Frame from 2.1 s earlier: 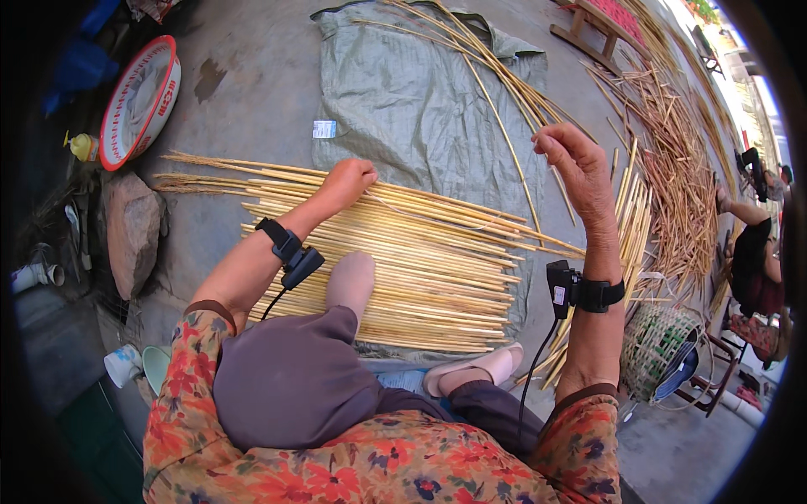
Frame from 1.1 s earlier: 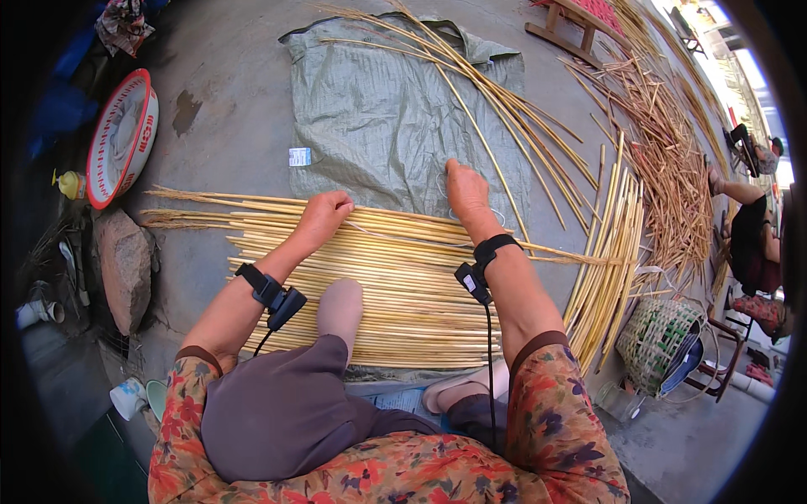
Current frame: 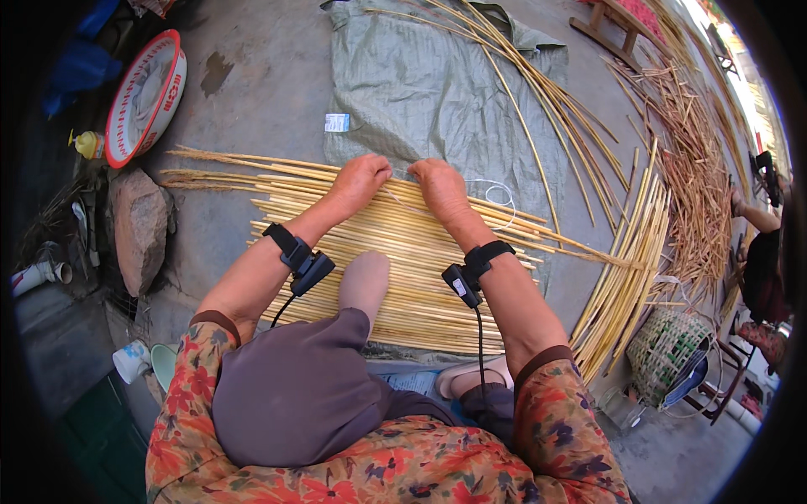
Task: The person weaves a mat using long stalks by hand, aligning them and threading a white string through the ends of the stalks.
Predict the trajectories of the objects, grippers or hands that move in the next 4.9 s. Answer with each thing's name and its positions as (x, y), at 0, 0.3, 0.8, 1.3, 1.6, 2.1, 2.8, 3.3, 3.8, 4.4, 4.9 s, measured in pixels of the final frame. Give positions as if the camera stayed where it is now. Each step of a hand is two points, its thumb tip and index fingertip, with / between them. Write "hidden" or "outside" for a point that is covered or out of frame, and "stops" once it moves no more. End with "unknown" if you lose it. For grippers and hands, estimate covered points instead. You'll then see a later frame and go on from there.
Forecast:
white string with needle: (492, 189) (490, 190) (488, 189) (480, 189) (480, 189) (459, 199) (412, 185) (407, 182) (411, 180) (468, 194) (476, 200)
right hand: (420, 175)/(414, 173) (413, 178)/(410, 177) (415, 180)/(409, 178) (399, 183)/(395, 171) (398, 191)/(392, 185) (564, 187)/(558, 182) (453, 192)/(454, 184) (426, 190)/(430, 189) (427, 194)/(432, 192) (535, 211)/(528, 212) (556, 206)/(549, 206)

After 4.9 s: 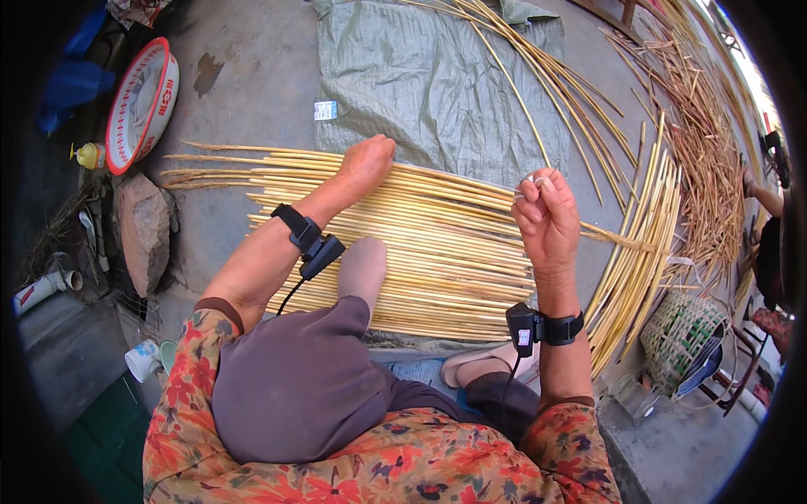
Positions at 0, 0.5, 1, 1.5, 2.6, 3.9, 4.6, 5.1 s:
white string with needle: (467, 180) (444, 188) (467, 203) (395, 170) (393, 170) (397, 173) stops
left hand: (388, 154)/(387, 155) (385, 157)/(383, 157) (387, 162)/(385, 161) (383, 160)/(382, 162) (386, 167)/(386, 164) (381, 172)/(390, 166) (374, 189)/(388, 172) (369, 193)/(388, 176)
right hand: (551, 182)/(543, 182) (500, 186)/(497, 190) (412, 175)/(411, 164) (399, 172)/(405, 171) (400, 170)/(404, 172) (407, 174)/(411, 173) stops

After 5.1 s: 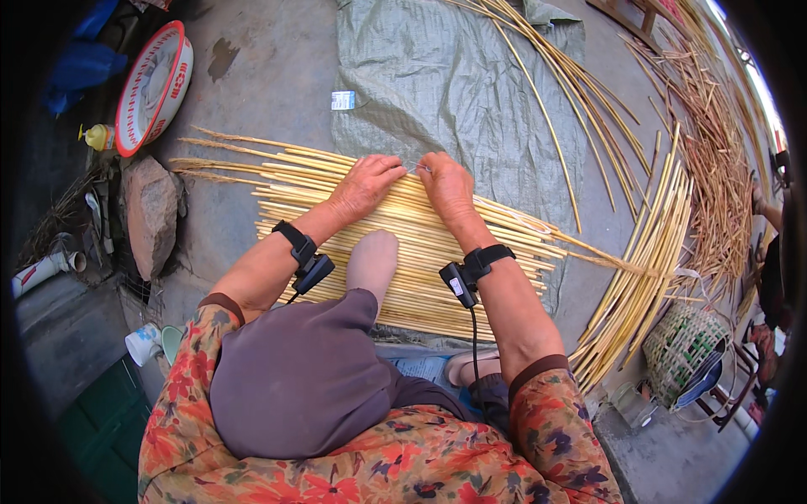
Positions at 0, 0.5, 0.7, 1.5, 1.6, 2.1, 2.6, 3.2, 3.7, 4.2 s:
white string with needle: (416, 170) (420, 170) (421, 169) (417, 166) (418, 168) (534, 198) (538, 174) (489, 174) (430, 160) (570, 194)
left hand: (383, 185)/(403, 169) (382, 187)/(402, 171) (385, 188)/(402, 172) (401, 171)/(398, 170) (403, 173)/(399, 172) (426, 158)/(424, 154) (453, 147)/(451, 145) (410, 154)/(410, 148) (407, 165)/(403, 162) (376, 166)/(382, 158)
right hand: (420, 168)/(425, 167) (421, 168)/(426, 165) (423, 167)/(428, 164) (414, 165)/(419, 162) (416, 163)/(420, 162) (446, 151)/(446, 149) (462, 146)/(464, 153) (419, 132)/(416, 144) (445, 146)/(446, 149) (703, 156)/(689, 144)

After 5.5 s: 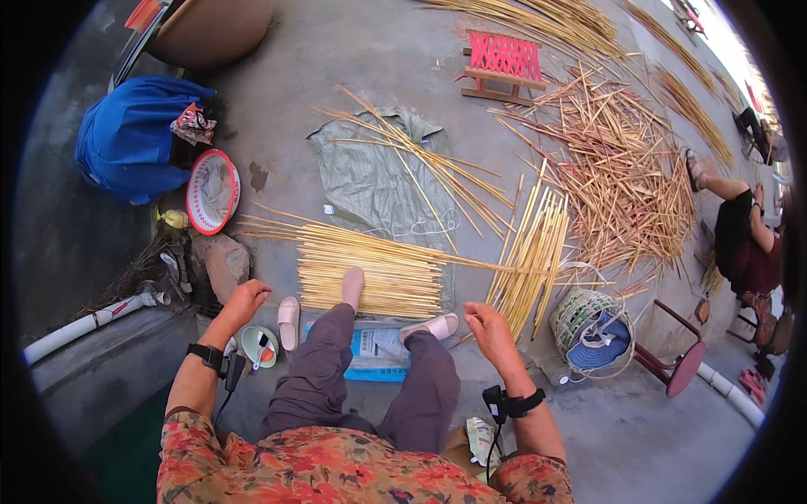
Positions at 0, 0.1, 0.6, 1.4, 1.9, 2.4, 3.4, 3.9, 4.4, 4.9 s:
left hand: (263, 296)/(266, 292) (242, 314)/(245, 308) (168, 300)/(173, 295) outside outside outside outside outside unknown
right hand: (465, 317)/(465, 305) (481, 347)/(481, 334) (459, 304)/(456, 277) outside outside outside outside outside unknown

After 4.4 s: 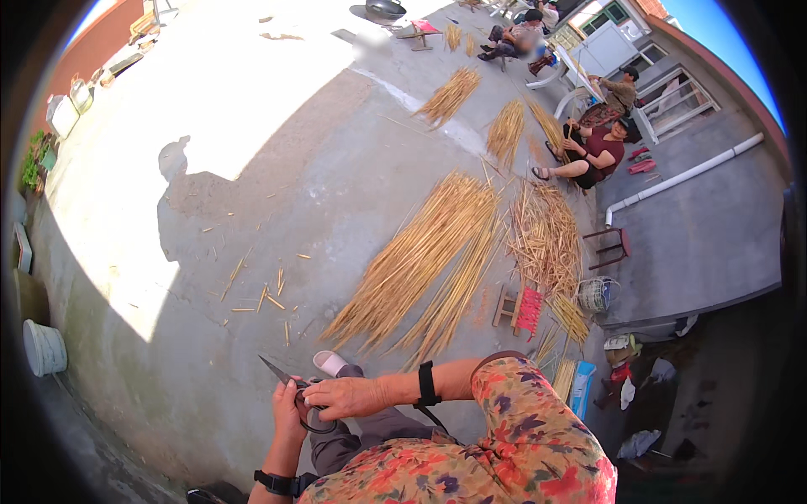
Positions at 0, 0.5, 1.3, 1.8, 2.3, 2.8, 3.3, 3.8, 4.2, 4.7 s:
black-handled scissors: (300, 393) (430, 381) (540, 447) (571, 449) (580, 434) (579, 426) (555, 408) (539, 398) (537, 393) (537, 391)
left hand: (290, 380)/(298, 378) (515, 401)/(512, 393) (542, 365)/(536, 364) (608, 357)/(604, 356) (617, 376)/(615, 376) (608, 383)/(608, 382) (579, 379)/(580, 378) (564, 379)/(563, 379) stops
right hand: (337, 414)/(330, 411) (496, 411)/(507, 391) (601, 438)/(590, 444) (615, 426)/(608, 433) (618, 420)/(613, 424) (609, 413)/(606, 416) (582, 395)/(579, 397) (566, 389)/(563, 389) stops

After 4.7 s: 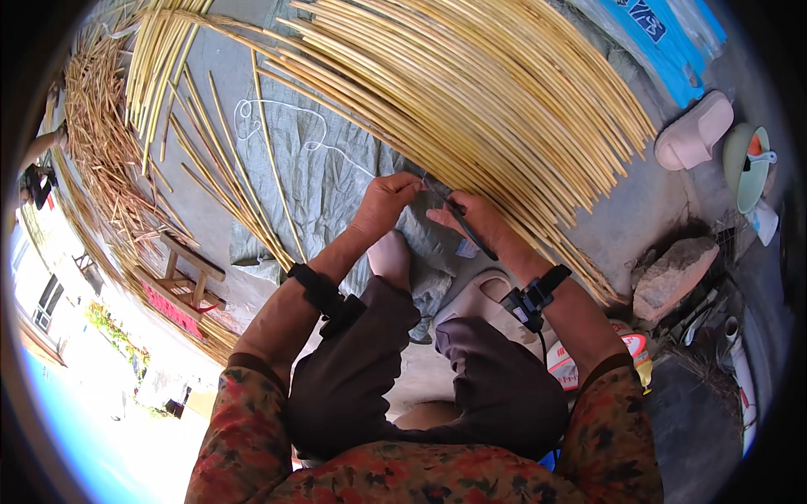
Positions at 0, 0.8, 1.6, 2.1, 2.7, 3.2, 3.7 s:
black-handled scissors: (454, 210) (438, 201) hidden hidden hidden hidden hidden

